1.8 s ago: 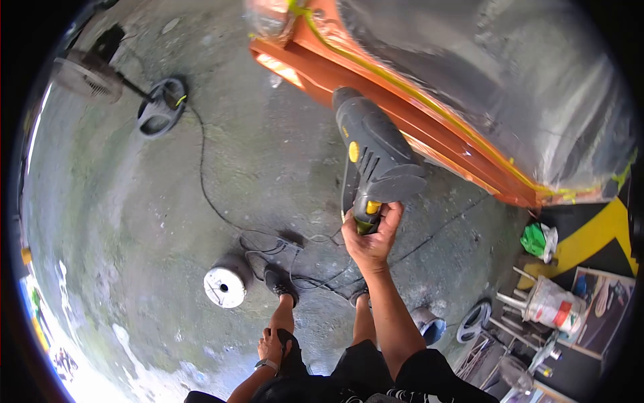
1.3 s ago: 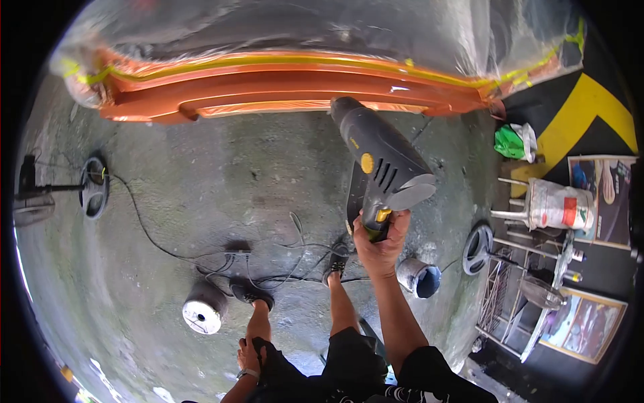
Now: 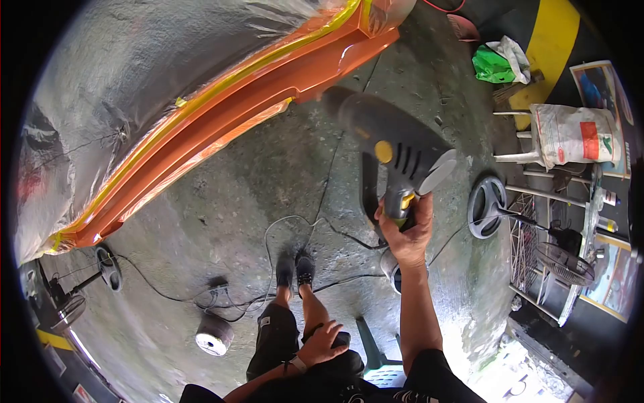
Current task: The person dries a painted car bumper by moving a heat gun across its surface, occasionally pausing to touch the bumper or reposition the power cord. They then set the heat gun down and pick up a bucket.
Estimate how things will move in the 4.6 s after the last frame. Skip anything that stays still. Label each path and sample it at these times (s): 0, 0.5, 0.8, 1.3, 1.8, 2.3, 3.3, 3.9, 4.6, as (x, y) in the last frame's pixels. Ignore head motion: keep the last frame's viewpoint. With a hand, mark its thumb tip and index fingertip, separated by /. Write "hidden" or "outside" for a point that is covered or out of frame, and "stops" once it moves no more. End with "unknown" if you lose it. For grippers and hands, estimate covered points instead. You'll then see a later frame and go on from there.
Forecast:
gray and yellow heat gun: (394, 143) (465, 113) (472, 86) (446, 78) (435, 93) (401, 125) (253, 188) (331, 168) (169, 247)
left hand: (346, 347)/(342, 324) (385, 303)/(386, 293) (431, 252)/(429, 248) (443, 235)/(441, 231) (443, 239)/(440, 235) (429, 262)/(429, 250) (315, 340)/(293, 320) (329, 344)/(305, 327) (280, 361)/(260, 353)
right hand: (382, 213)/(407, 180) (458, 169)/(475, 148) (475, 128)/(480, 112) (454, 109)/(451, 99) (444, 122)/(437, 114) (414, 161)/(407, 151) (279, 256)/(280, 231) (350, 229)/(354, 198) (211, 292)/(191, 281)

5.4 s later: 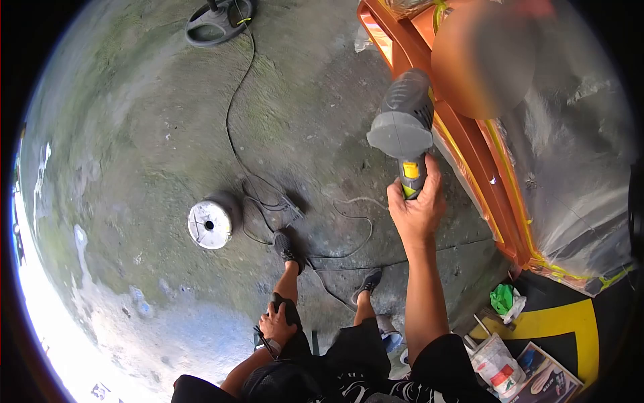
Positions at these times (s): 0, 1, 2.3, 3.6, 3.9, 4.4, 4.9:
gray and yellow heat gun: (404, 116) (337, 68) (462, 168) (529, 301) (530, 304) (524, 284) (510, 228)
left hand: (294, 327)/(281, 303) (292, 325)/(281, 303) (304, 332)/(294, 310) (332, 333)/(323, 313) (329, 332)/(320, 311) (324, 332)/(310, 312) (314, 332)/(299, 311)
right hand: (404, 181)/(428, 154) (350, 121)/(361, 88) (451, 220)/(478, 200) (509, 312)/(518, 312) (512, 312)/(520, 313) (502, 303)/(514, 300) (483, 261)/(501, 253)

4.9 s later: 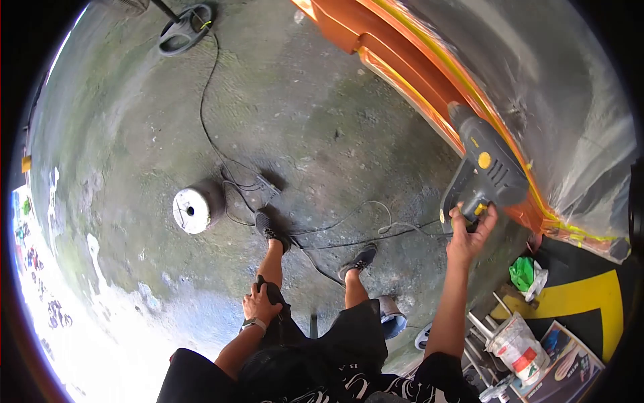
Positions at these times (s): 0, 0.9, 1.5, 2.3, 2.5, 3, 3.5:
gray and yellow heat gun: (488, 161) (344, 101) (451, 194) (498, 255) (475, 251) (333, 239) (174, 295)
left hand: (278, 307)/(263, 285) (270, 306)/(257, 283) (284, 309)/(272, 286) (295, 309)/(281, 287) (296, 311)/(281, 291) (239, 308)/(230, 295) (161, 304)/(166, 294)
right hand: (457, 210)/(482, 198) (362, 157)/(368, 130) (444, 240)/(464, 225) (485, 283)/(500, 276) (464, 283)/(479, 273) (336, 283)/(349, 265) (193, 328)/(188, 311)

